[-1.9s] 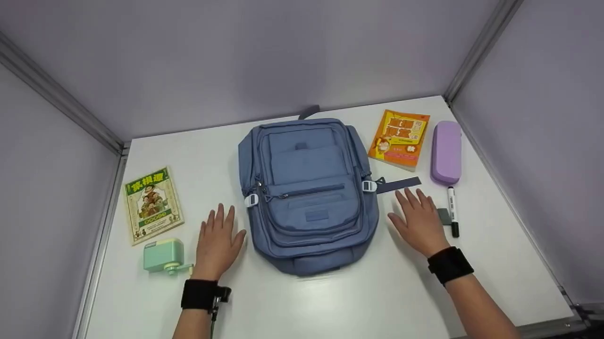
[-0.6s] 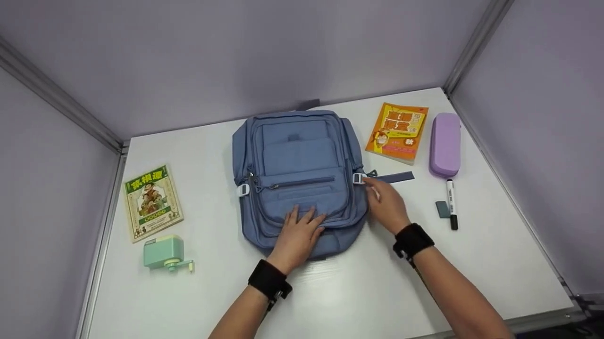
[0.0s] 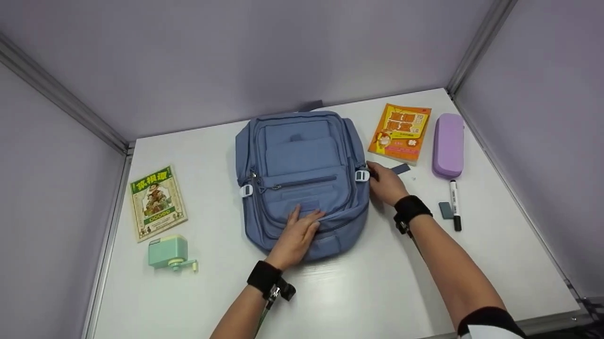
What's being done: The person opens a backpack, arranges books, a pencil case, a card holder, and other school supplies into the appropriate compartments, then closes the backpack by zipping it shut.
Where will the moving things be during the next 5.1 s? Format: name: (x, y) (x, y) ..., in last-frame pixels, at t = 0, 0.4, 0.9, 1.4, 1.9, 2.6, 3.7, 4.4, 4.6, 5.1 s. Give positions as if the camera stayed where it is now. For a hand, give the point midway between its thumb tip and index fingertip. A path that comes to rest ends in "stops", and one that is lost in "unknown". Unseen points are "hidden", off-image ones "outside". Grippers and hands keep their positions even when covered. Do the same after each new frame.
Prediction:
right hand: (369, 168) (366, 172) (369, 170) (370, 174) (371, 180) (372, 188) (376, 203) (373, 213) (371, 217) (364, 224)

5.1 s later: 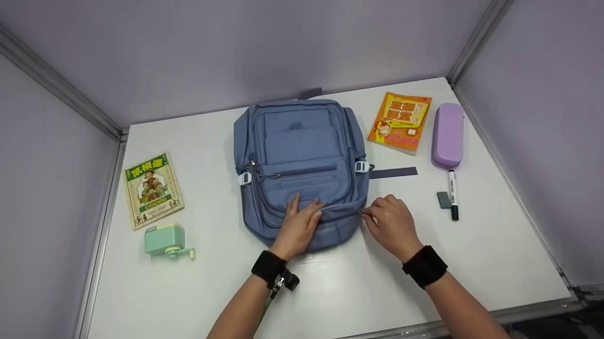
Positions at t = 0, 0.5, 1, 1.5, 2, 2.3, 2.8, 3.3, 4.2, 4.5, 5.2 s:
left hand: (323, 206) (324, 207) (325, 207) (326, 208) (326, 216) (330, 228) (331, 220) (327, 224) (291, 232) stops
right hand: (363, 212) (355, 218) (343, 223) (330, 227) (336, 227) (336, 227) (339, 216) (341, 215) (343, 214) (337, 215) (307, 224)

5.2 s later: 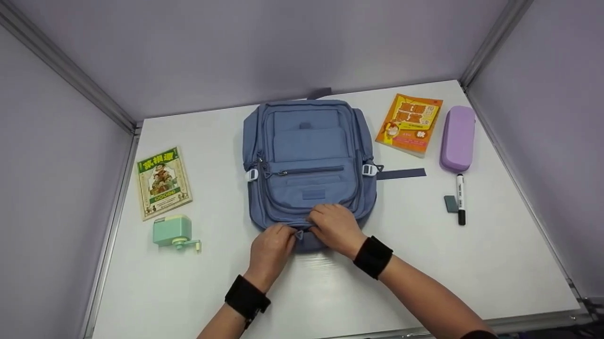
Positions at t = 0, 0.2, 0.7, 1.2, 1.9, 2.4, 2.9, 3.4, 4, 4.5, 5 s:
left hand: (295, 231) (289, 231) (268, 228) (257, 225) (256, 224) (256, 224) (254, 224) (246, 215) (244, 187) (245, 175) (235, 170)
right hand: (311, 222) (313, 221) (314, 218) (313, 218) (303, 222) stops

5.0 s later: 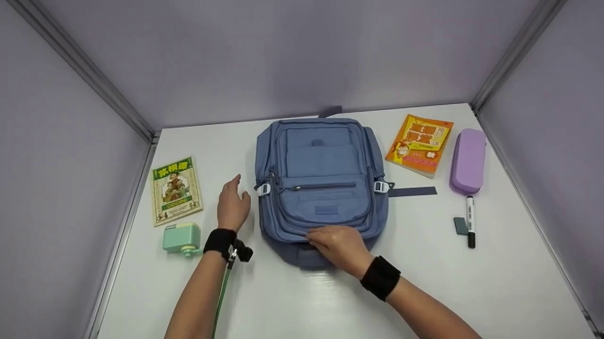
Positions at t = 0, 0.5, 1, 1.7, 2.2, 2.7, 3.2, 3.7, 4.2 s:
orange book: (419, 145) (419, 145) (419, 145) (419, 145) (420, 141) (418, 143) (415, 140) (407, 141) (406, 143)
left hand: (248, 182) (307, 233) (308, 235) (308, 235) (308, 235) (307, 235) (311, 235) stops
right hand: (308, 237) (309, 236) (336, 216) (416, 159) (423, 156) stops

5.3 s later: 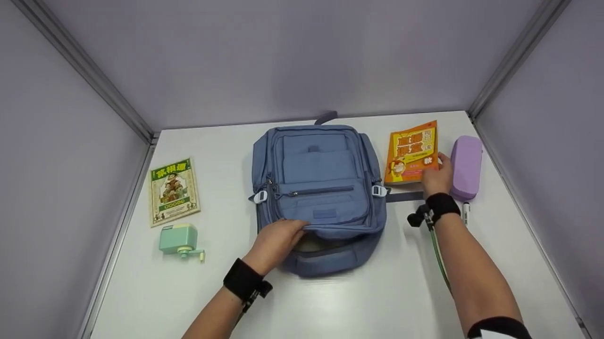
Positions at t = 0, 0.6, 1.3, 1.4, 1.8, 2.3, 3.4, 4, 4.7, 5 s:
blue backpack: (319, 198) (319, 199) (306, 190) stops
orange book: (412, 154) (433, 155) (420, 181) (418, 187) (381, 201) (345, 193) (342, 191) (336, 199) (346, 191) (332, 197)
left hand: (308, 226) (301, 192) (291, 175) (294, 175) (302, 176) (306, 179) (308, 176) (304, 169) (304, 171) (307, 174)
right hand: (433, 162) (459, 167) (450, 187) (448, 190) (411, 196) (365, 185) (358, 180) (357, 191) (362, 182) (346, 177)

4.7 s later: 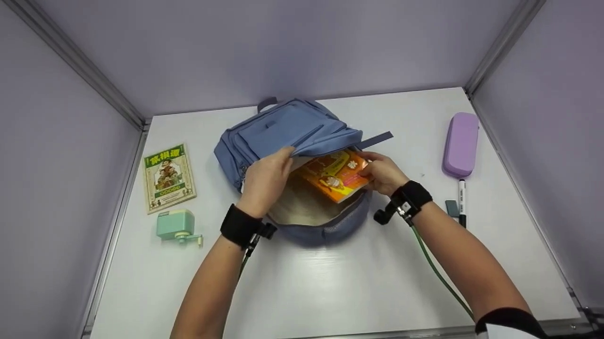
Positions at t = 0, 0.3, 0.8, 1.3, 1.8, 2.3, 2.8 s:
blue backpack: (293, 169) (294, 170) (293, 171) (295, 173) (302, 177) (313, 184) (318, 184)
orange book: (334, 171) (321, 178) (311, 184) (308, 200) stops
left hand: (295, 153) (298, 156) (297, 160) (303, 168) (302, 175) (295, 173) (290, 173)
right hand: (356, 162) (339, 158) (332, 165) (361, 144) (357, 165) (355, 183) (353, 181)

